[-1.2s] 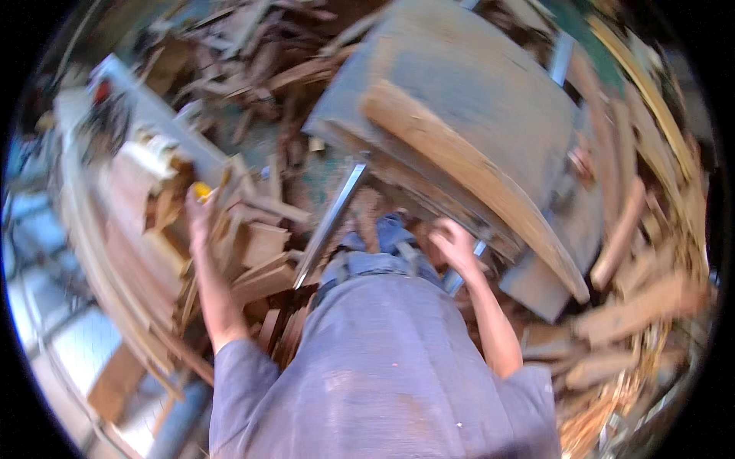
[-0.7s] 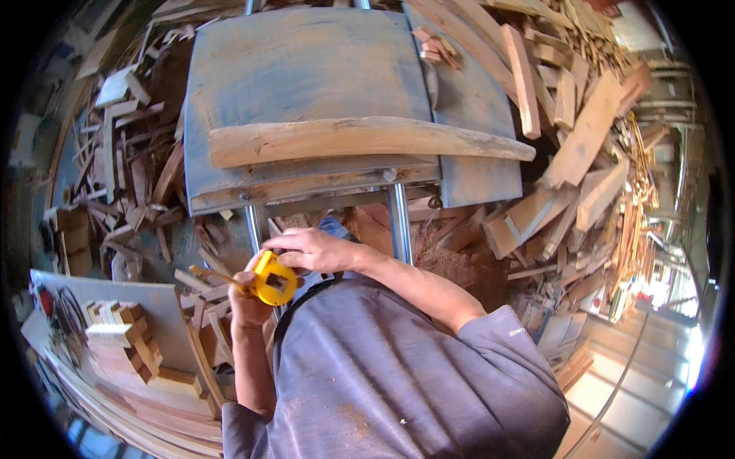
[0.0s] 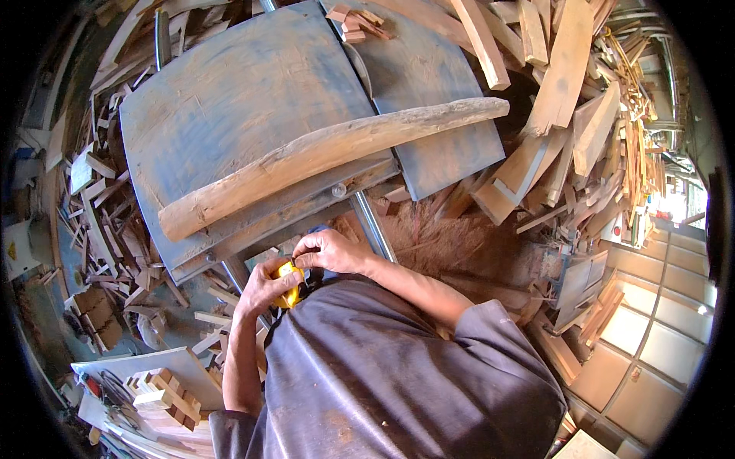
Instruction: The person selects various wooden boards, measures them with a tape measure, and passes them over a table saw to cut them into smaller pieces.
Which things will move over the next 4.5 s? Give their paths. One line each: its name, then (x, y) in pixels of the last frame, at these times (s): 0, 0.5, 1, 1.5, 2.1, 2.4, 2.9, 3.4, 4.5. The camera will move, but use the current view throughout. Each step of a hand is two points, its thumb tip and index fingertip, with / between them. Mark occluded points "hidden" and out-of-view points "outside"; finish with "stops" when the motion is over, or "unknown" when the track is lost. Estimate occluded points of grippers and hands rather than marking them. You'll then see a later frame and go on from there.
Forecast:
yellow tape measure: (287, 285) (267, 272) (312, 224) (163, 273) (169, 270) (170, 274) (208, 305) (265, 297) (186, 378)
left hand: (301, 276)/(299, 269) (273, 259)/(266, 268) (307, 212)/(296, 216) (175, 243)/(173, 253) (178, 236)/(176, 242) (176, 241)/(175, 246) (227, 267)/(224, 270) (278, 253)/(275, 258) (216, 263)/(194, 246)
right hand: (298, 263)/(297, 258) (486, 152)/(477, 153) (449, 134)/(444, 141) (458, 121)/(456, 128) (457, 113)/(454, 123) (457, 114)/(455, 123) (473, 140)/(465, 144) (315, 251)/(309, 245) (423, 154)/(428, 129)

